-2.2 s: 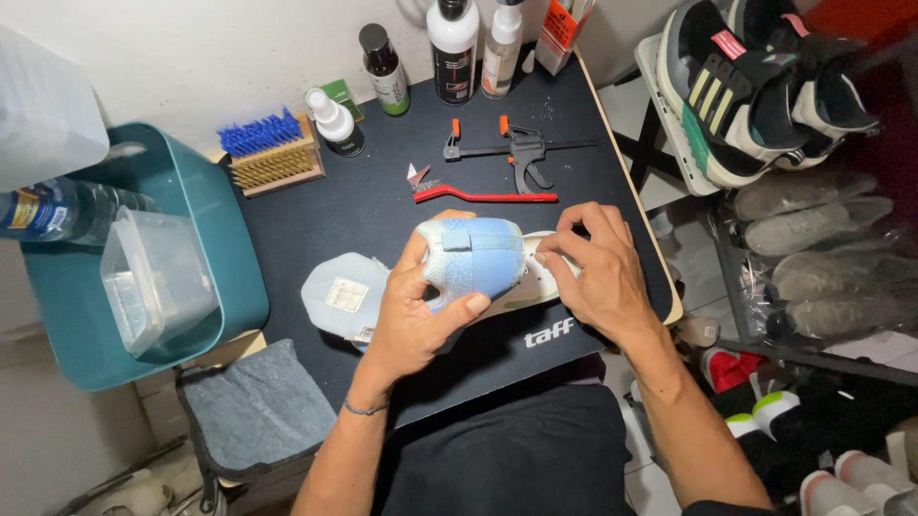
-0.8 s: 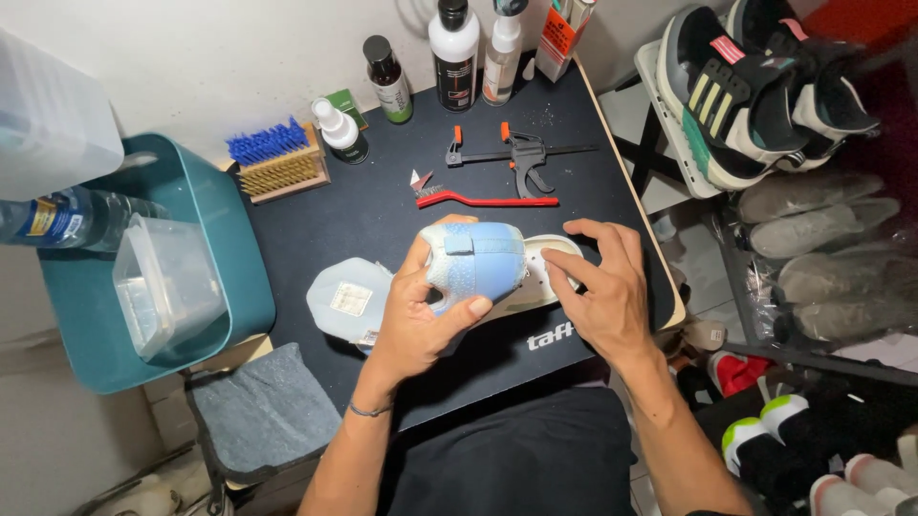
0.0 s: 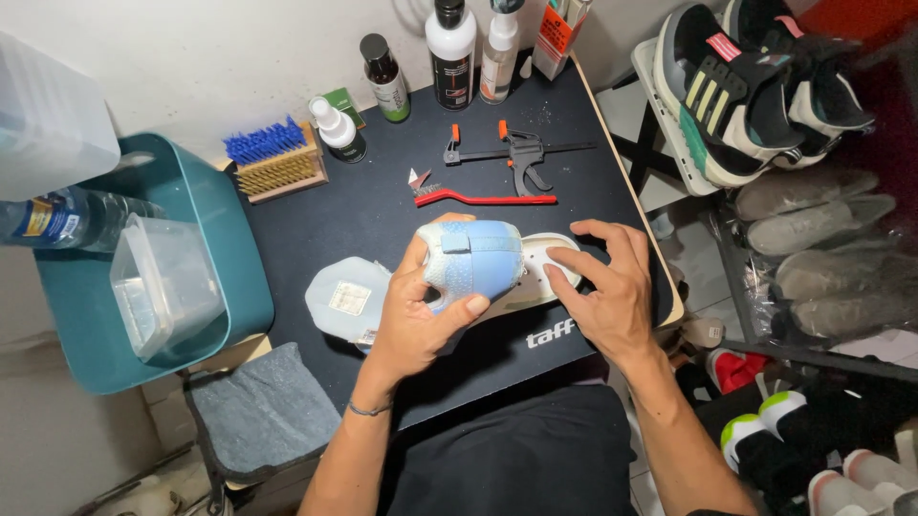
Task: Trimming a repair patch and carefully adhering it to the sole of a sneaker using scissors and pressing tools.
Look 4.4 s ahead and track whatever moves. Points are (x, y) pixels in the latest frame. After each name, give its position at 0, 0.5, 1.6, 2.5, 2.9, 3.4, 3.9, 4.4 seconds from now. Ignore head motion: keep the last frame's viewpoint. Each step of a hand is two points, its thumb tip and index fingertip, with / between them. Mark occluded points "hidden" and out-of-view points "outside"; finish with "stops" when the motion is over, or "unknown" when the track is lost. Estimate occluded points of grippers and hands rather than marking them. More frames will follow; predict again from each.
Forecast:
light blue sneaker with loose white sole: (456, 274) (456, 276) (455, 274) (456, 276) (463, 277) (413, 297) (442, 296) (442, 296)
left hand: (494, 298)/(489, 264) (493, 297)/(489, 263) (491, 299)/(487, 266) (490, 298)/(486, 271) (516, 307)/(493, 293) (504, 322)/(481, 311) (124, 368)/(128, 380) (103, 333)/(72, 349)
right hand: (549, 263)/(552, 254) (549, 264)/(551, 261) (543, 260)/(539, 252) (538, 249)/(545, 258) (568, 227)/(566, 230) (463, 206)/(463, 208) (194, 244)/(215, 240) (136, 194)/(151, 197)

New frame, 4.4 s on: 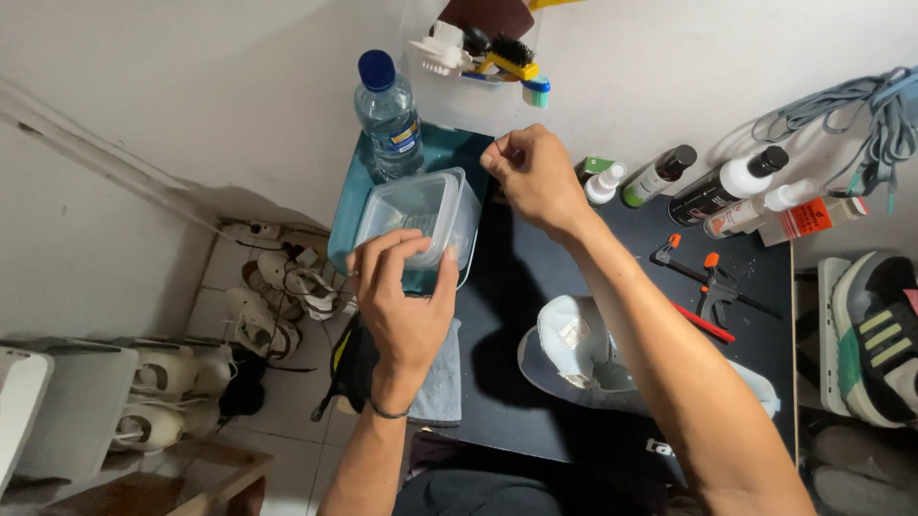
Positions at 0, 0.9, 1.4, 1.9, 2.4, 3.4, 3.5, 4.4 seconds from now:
light blue sneaker with loose white sole: (624, 367) (624, 367) (624, 367) (687, 366) (658, 349) stops
left hand: (447, 245)/(430, 245) (506, 258)/(488, 247) (744, 443)/(787, 356) (758, 422)/(767, 337) (724, 399)/(712, 307) (708, 399)/(699, 306) stops
right hand: (487, 160)/(490, 167) (620, 220)/(624, 239) (845, 365)/(811, 360) (771, 387)/(784, 373) (715, 370)/(722, 371) (697, 377)/(708, 376) (708, 375)/(714, 380) (714, 364)/(713, 353)

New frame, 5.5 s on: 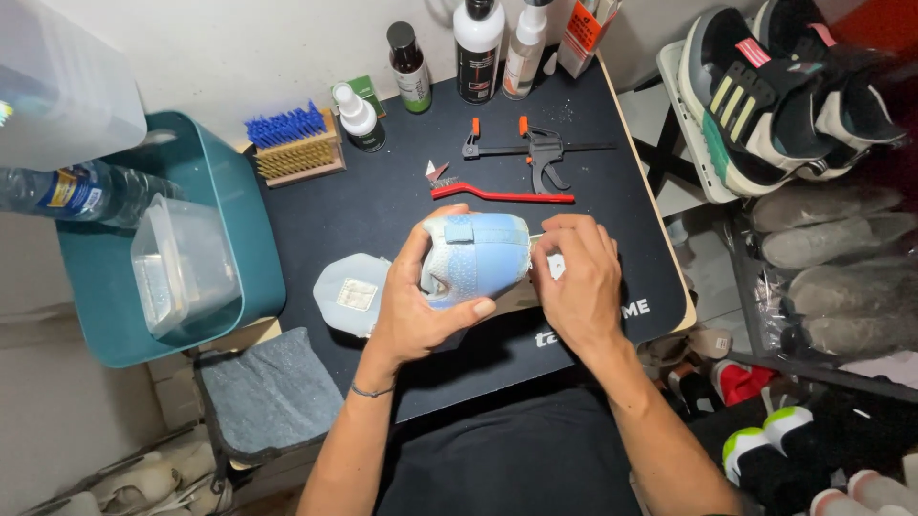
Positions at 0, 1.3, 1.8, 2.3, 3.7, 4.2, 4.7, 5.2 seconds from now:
left hand: (499, 308)/(461, 211) (492, 312)/(459, 229) (489, 313)/(455, 235) (484, 312)/(453, 238) (495, 308)/(461, 227) (505, 314)/(468, 231) stops
right hand: (540, 250)/(542, 256) (538, 255)/(529, 266) (507, 263)/(524, 264) (518, 260)/(519, 265) (544, 251)/(542, 244) (545, 239)/(538, 245) (557, 230)/(542, 237) (542, 246)/(549, 229)

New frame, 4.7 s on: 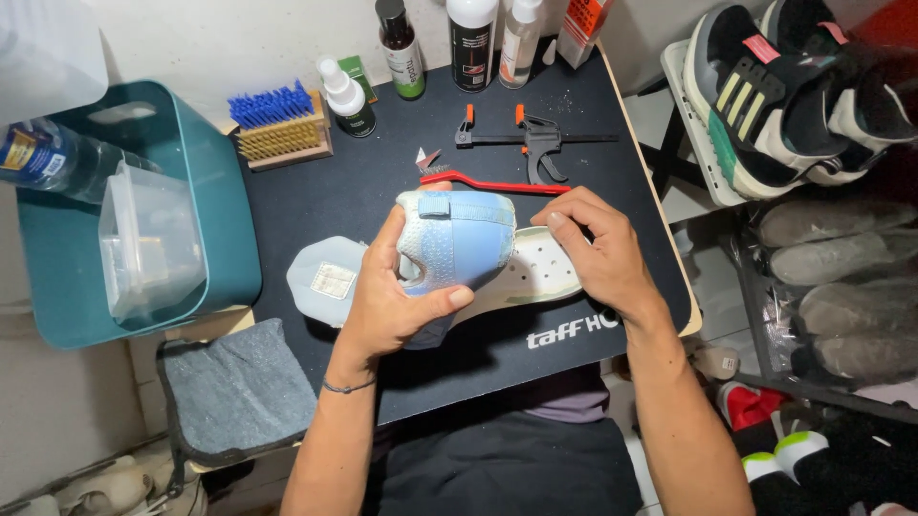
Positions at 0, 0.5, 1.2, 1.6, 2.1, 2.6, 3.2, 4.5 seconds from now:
right hand: (549, 214)/(533, 222) (533, 233)/(541, 214) (561, 202)/(545, 215) (559, 227)/(538, 226) (533, 232)/(527, 229) (515, 247)/(524, 231) (496, 259)/(517, 247) (520, 241)/(503, 241)

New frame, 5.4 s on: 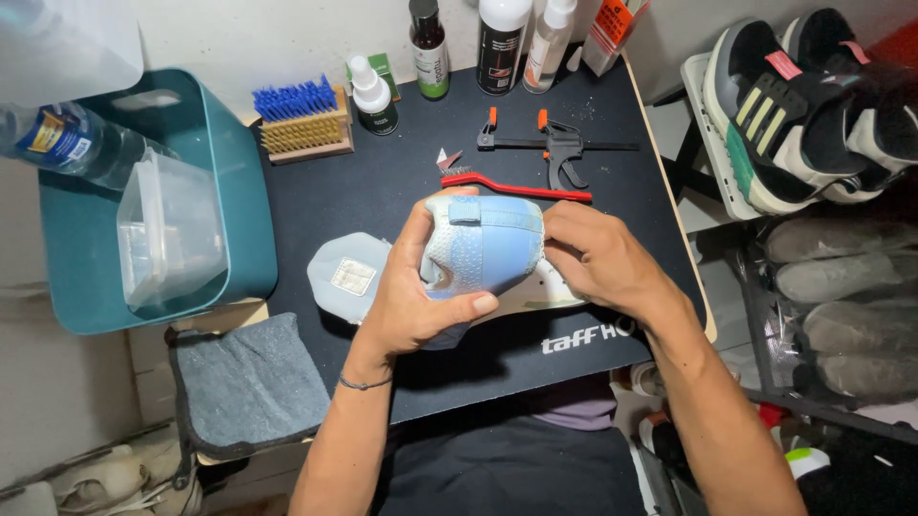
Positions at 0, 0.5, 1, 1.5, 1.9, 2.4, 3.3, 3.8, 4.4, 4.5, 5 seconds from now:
right hand: (542, 241)/(534, 250) (536, 248)/(529, 243) (536, 236)/(540, 244) (535, 244)/(545, 254) (537, 242)/(543, 252) (535, 236)/(539, 242) (538, 245)/(538, 246) (551, 236)/(555, 243) (575, 242)/(600, 239) (579, 244)/(604, 238) (611, 225)/(617, 219)

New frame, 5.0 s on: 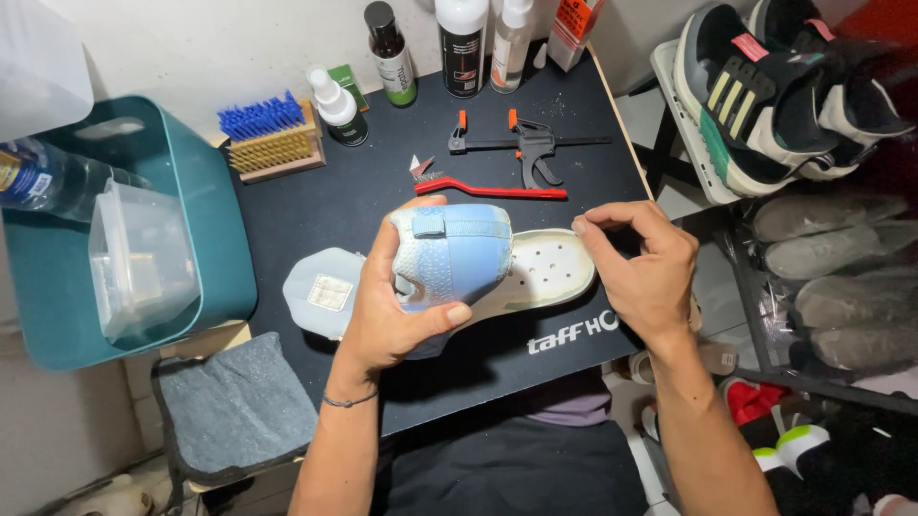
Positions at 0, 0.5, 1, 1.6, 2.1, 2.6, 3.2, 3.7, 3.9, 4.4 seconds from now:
red-handled wire brush: (491, 192) (491, 192) (491, 192) (491, 192) (491, 192) (491, 192) (445, 185) (535, 252) (541, 254) (578, 215)
left hand: (474, 317)/(436, 200) (477, 320)/(439, 204) (478, 317)/(440, 203) (481, 318)/(441, 205) (484, 313)/(441, 202) (465, 310)/(423, 201) (476, 287)/(423, 187) stops
right hand: (582, 223)/(587, 216) (542, 250)/(557, 229) (494, 320)/(481, 309) (538, 292)/(521, 269) (575, 222)/(568, 210) (573, 232)/(546, 216) (479, 196)/(487, 205) (564, 263)/(541, 249) (540, 259)/(540, 251) (543, 212)/(569, 222)

